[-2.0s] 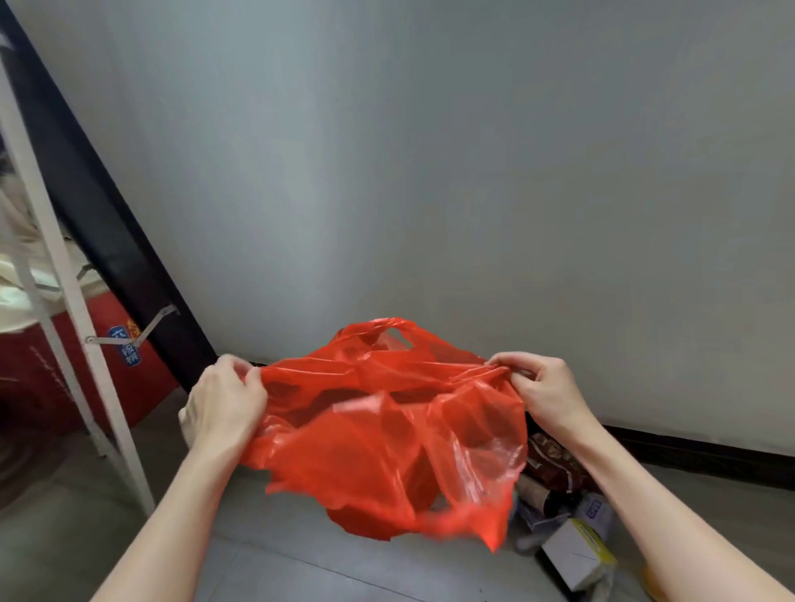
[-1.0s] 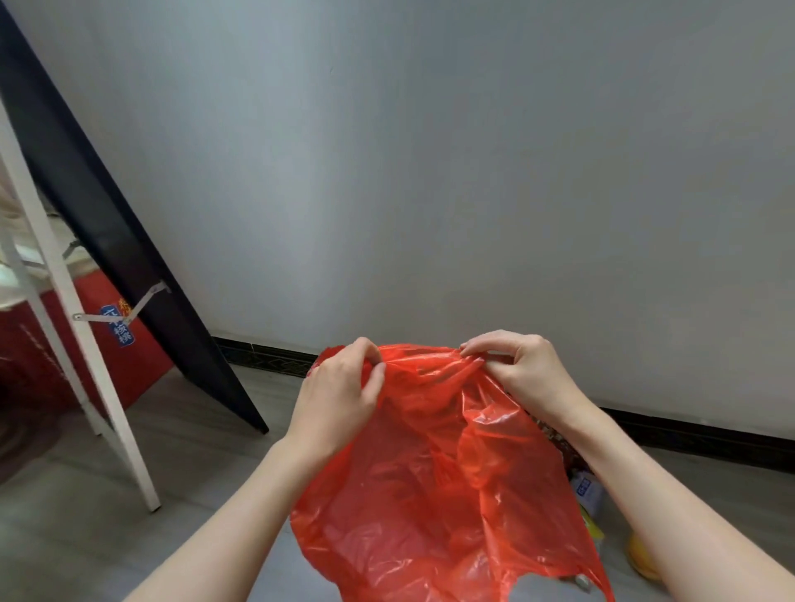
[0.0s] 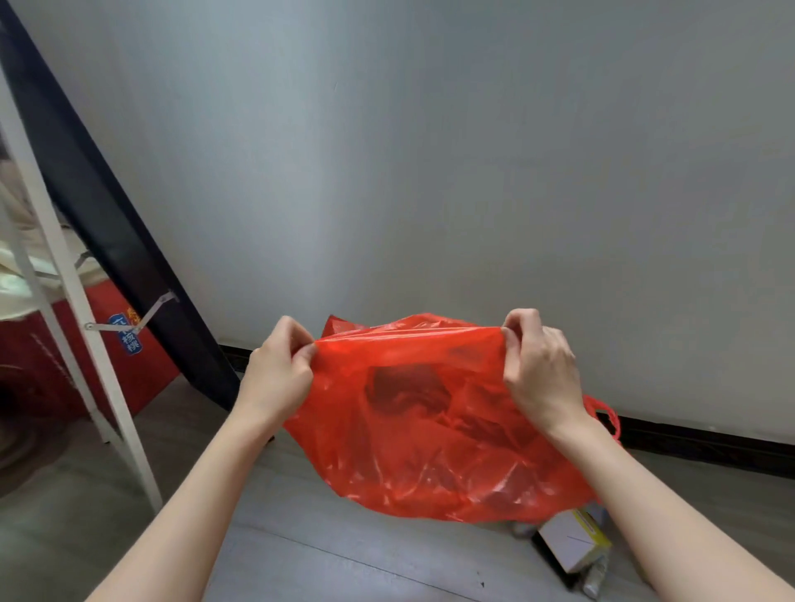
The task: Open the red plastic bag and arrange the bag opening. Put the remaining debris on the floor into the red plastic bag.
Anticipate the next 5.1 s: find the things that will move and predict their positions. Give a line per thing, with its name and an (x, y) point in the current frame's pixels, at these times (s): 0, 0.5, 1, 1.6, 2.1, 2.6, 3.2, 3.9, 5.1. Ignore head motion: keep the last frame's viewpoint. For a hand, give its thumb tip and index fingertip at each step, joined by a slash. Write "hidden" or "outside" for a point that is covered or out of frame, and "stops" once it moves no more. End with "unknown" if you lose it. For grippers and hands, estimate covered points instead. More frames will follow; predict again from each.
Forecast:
red plastic bag: (429, 420) (417, 497) (390, 469) (372, 464) (366, 492) (374, 493) (379, 525) stops
flat pink cartoon packet: hidden hidden hidden hidden hidden hidden (460, 463) (455, 478) (451, 505)
lavender drink can: hidden hidden hidden hidden (492, 475) (492, 475) (492, 475) (492, 473) (494, 510)
left hand: (307, 342)/(310, 347) (434, 385)/(440, 345) (386, 347)/(392, 334) (320, 363)/(330, 360) (385, 462)/(376, 452) (409, 540)/(404, 520) (453, 447)/(457, 426) (446, 476)/(444, 454) (438, 502)/(427, 480)
right hand: (509, 331)/(510, 330) (446, 331)/(450, 338) (436, 393)/(457, 344) (437, 386)/(446, 364) (406, 441)/(415, 439) (420, 449)/(430, 440) (492, 496)/(490, 460) (493, 500)/(488, 465) (490, 542)/(495, 507)

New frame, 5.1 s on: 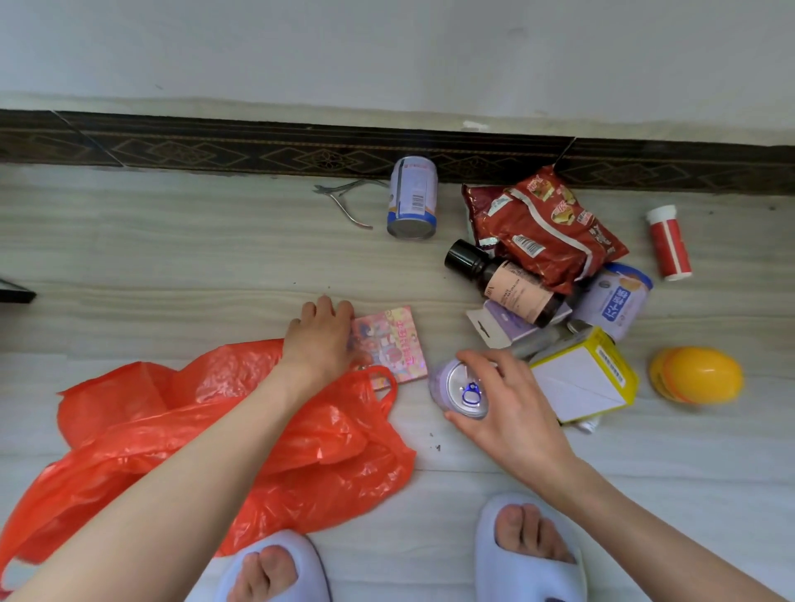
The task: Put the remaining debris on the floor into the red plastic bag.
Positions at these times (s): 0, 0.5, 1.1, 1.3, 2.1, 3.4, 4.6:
flat pink cartoon packet: (385, 346) (393, 328) (358, 304) (195, 515) (242, 422) stops
lavender drink can: (460, 387) (441, 366) (465, 409) (396, 557) (313, 394) (327, 383) (327, 383)
purple box with hang tab: (509, 323) (509, 323) (509, 323) (509, 323) (509, 323) (509, 323) (512, 348)
yellow and white box: (583, 376) (583, 376) (583, 376) (583, 376) (583, 376) (583, 376) (599, 403)
left hand: (363, 348)/(342, 312) (381, 333)/(350, 316) (327, 299)/(302, 271) (164, 500)/(115, 492) (201, 440)/(209, 405) (217, 367)/(210, 320) (476, 350)/(489, 353)
right hand: (450, 418)/(458, 358) (428, 396)/(441, 335) (452, 433)/(475, 355) outside/(396, 461) (309, 419)/(303, 358) (423, 359)/(431, 330) (597, 412)/(630, 375)

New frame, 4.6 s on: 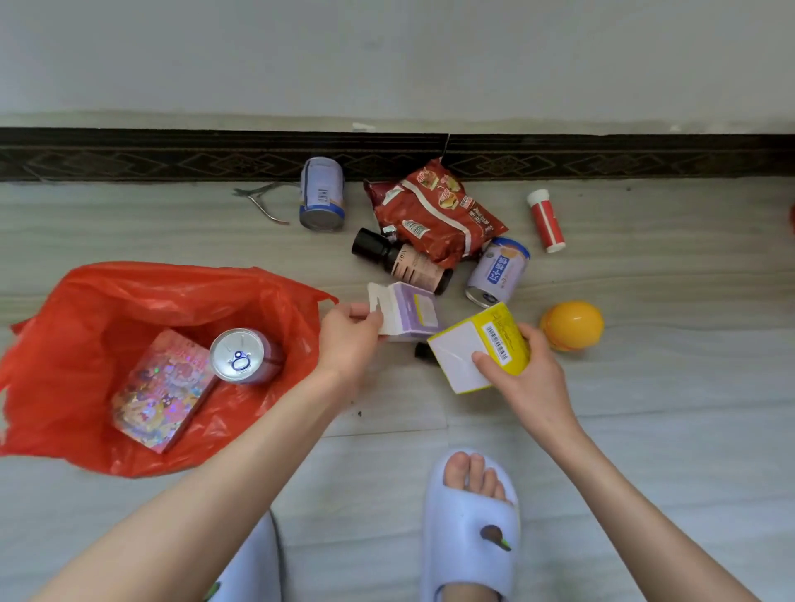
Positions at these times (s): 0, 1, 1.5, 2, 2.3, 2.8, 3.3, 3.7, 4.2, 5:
purple box with hang tab: (405, 310) (80, 341) (159, 332) (147, 270) stops
yellow and white box: (479, 349) (145, 306) (210, 305) stops
brown bottle with pink label: (405, 262) (405, 262) (405, 262) (405, 262) (400, 310) (408, 305) (355, 284) (173, 433) (109, 424) (158, 356)
black cosmetic tube: (426, 353) (426, 353) (426, 353) (426, 353) (437, 359) (435, 361) (431, 370) (387, 395) (274, 319) (280, 340)
left hand: (374, 315)/(381, 314) outside (115, 344)/(89, 320) (349, 357)/(364, 323) (386, 323)/(398, 281) (395, 320)/(404, 279) (367, 314)/(344, 270) (201, 445)/(165, 413) (126, 407)/(99, 409) (201, 396)/(162, 357)
right hand: (473, 354)/(501, 321) (110, 339)/(143, 264) (247, 327)/(228, 276) (475, 374)/(477, 345) (439, 365)/(445, 333) (441, 376)/(447, 343) (432, 380)/(436, 335) (381, 405)/(387, 389) (262, 327)/(279, 307) (317, 390)/(316, 345)

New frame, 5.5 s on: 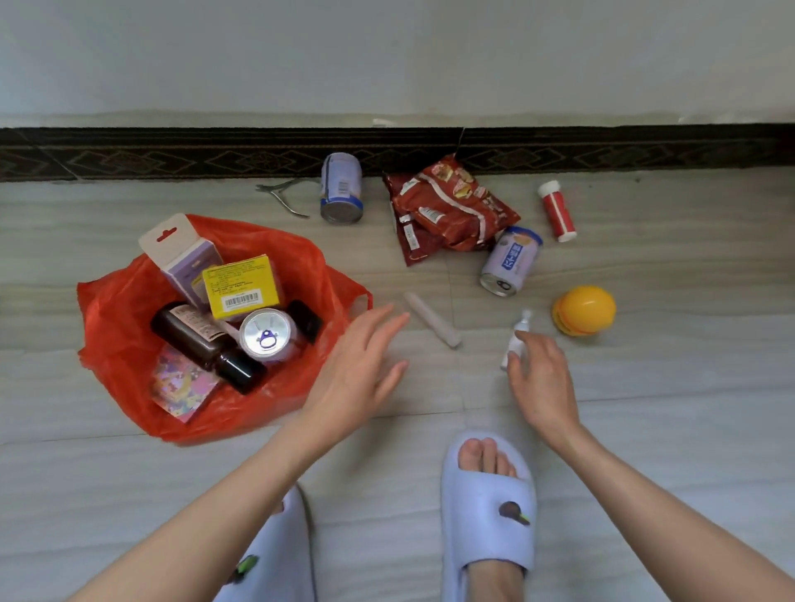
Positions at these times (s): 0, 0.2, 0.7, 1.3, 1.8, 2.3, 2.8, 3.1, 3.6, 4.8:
red plastic bag: (217, 329) (217, 329) (217, 329) (217, 329) (217, 329) (217, 329) (217, 329) (217, 329) (217, 329) (255, 327)
lavender drink can: (342, 187) (342, 187) (342, 187) (342, 187) (342, 187) (342, 187) (342, 188) (348, 191) (358, 211) (215, 289)
translucent white tube: (432, 319) (432, 319) (446, 325) (230, 286) (210, 325) (233, 329) stops
small white spray bottle: (515, 340) (515, 340) (505, 338) (337, 298) (316, 309) (312, 325) stops
metal cuticle nippers: (281, 195) (281, 195) (281, 195) (281, 195) (281, 195) (281, 195) (281, 195) (295, 192) (282, 164) (56, 293)
left hand: (403, 358)/(401, 313) (430, 341)/(438, 302) (433, 328)/(440, 310) (227, 279)/(217, 274) (214, 315)/(210, 312) (224, 286)/(222, 267) (283, 212)/(297, 197) (294, 214)/(299, 203) (284, 181)/(285, 180) (130, 304)/(101, 271)
right hand: (513, 360)/(518, 338) (520, 356)/(538, 337) (501, 335)/(508, 323) (325, 299)/(326, 282) (304, 308)/(300, 298) (305, 289)/(306, 277) (330, 183)/(359, 177) (324, 194)/(360, 196) (344, 213)/(359, 208) (195, 308)/(209, 284)

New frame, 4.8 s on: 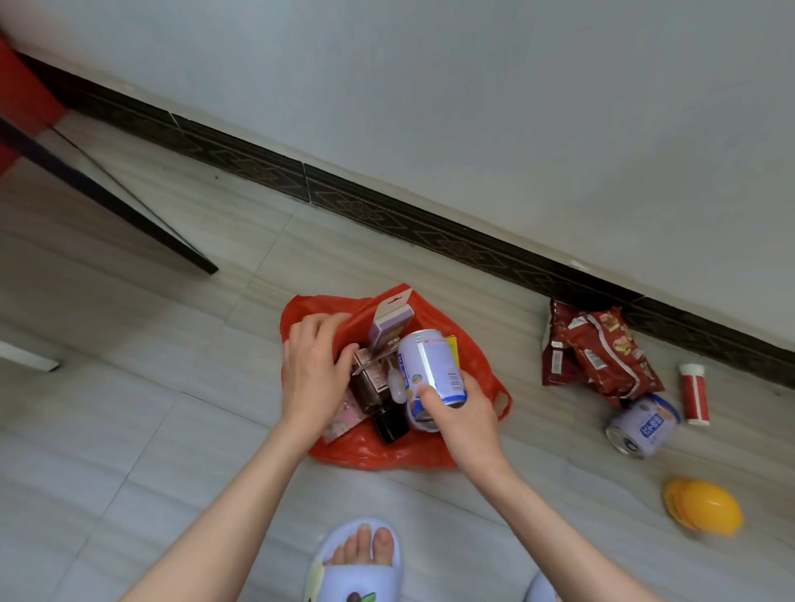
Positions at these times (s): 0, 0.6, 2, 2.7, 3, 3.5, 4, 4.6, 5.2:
red plastic bag: (391, 379) (391, 380) (373, 383) (373, 383) (373, 383) (373, 383) (373, 383) (373, 383) (379, 387)
lavender drink can: (430, 369) (329, 394) (312, 391) stops
lavender drink can: (642, 426) (642, 426) (642, 426) (651, 427) (655, 440) (562, 453) (374, 369) (344, 309) (334, 342)
yellow egg-shaped container: (703, 506) (703, 506) hidden (676, 506) (674, 514) (612, 466) (461, 400) (386, 323) (395, 331)
left hand: (354, 348)/(346, 314) (273, 362)/(282, 342) (595, 470)/(606, 420) (658, 463)/(625, 416) (650, 466)/(632, 422) (562, 470)/(546, 414) (386, 381)/(358, 332) (357, 325)/(340, 284) (313, 299)/(320, 297)
right hand: (419, 383)/(437, 370) (325, 412)/(349, 364) (740, 491)/(758, 440) (682, 513)/(714, 489) (679, 526)/(710, 497) (622, 481)/(654, 446) (460, 423)/(470, 359) (382, 338)/(396, 288) (388, 352)/(398, 298)

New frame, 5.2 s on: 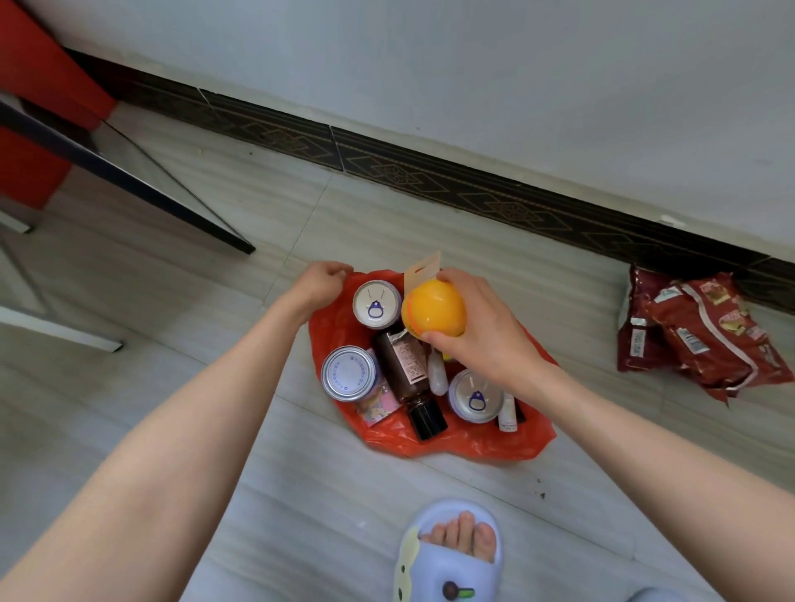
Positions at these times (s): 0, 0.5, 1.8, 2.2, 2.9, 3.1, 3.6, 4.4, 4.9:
red plastic bag: (422, 370) (430, 371) (409, 350) (409, 350) (409, 350) (409, 350) (409, 350) (409, 350) (417, 358)
yellow egg-shaped container: (434, 310) (425, 314) (392, 299) (392, 299) (392, 299) (392, 299) (392, 299) hidden hidden
bright red snack bag: (715, 335) (715, 335) (715, 335) (715, 335) (741, 329) (776, 353) (656, 349) (412, 325) (408, 337)
dark red snack bag: (641, 325) (641, 325) (641, 325) (641, 325) (664, 326) (702, 328) (528, 375) (363, 398) (363, 398)
left hand: (345, 276)/(354, 274) (370, 282)/(367, 281) (431, 280)/(425, 253) (613, 347)/(610, 305) (649, 319)/(639, 317) (667, 315)/(668, 307) (478, 337)/(477, 342) (316, 336)/(305, 320) (294, 299)/(295, 301)
right hand: (424, 335)/(434, 272) (415, 340)/(424, 277) (508, 333)/(507, 284) (712, 363)/(729, 319) (777, 367)/(776, 356) outside (710, 315)/(710, 345) (417, 381)/(416, 363) (411, 397)/(388, 344)

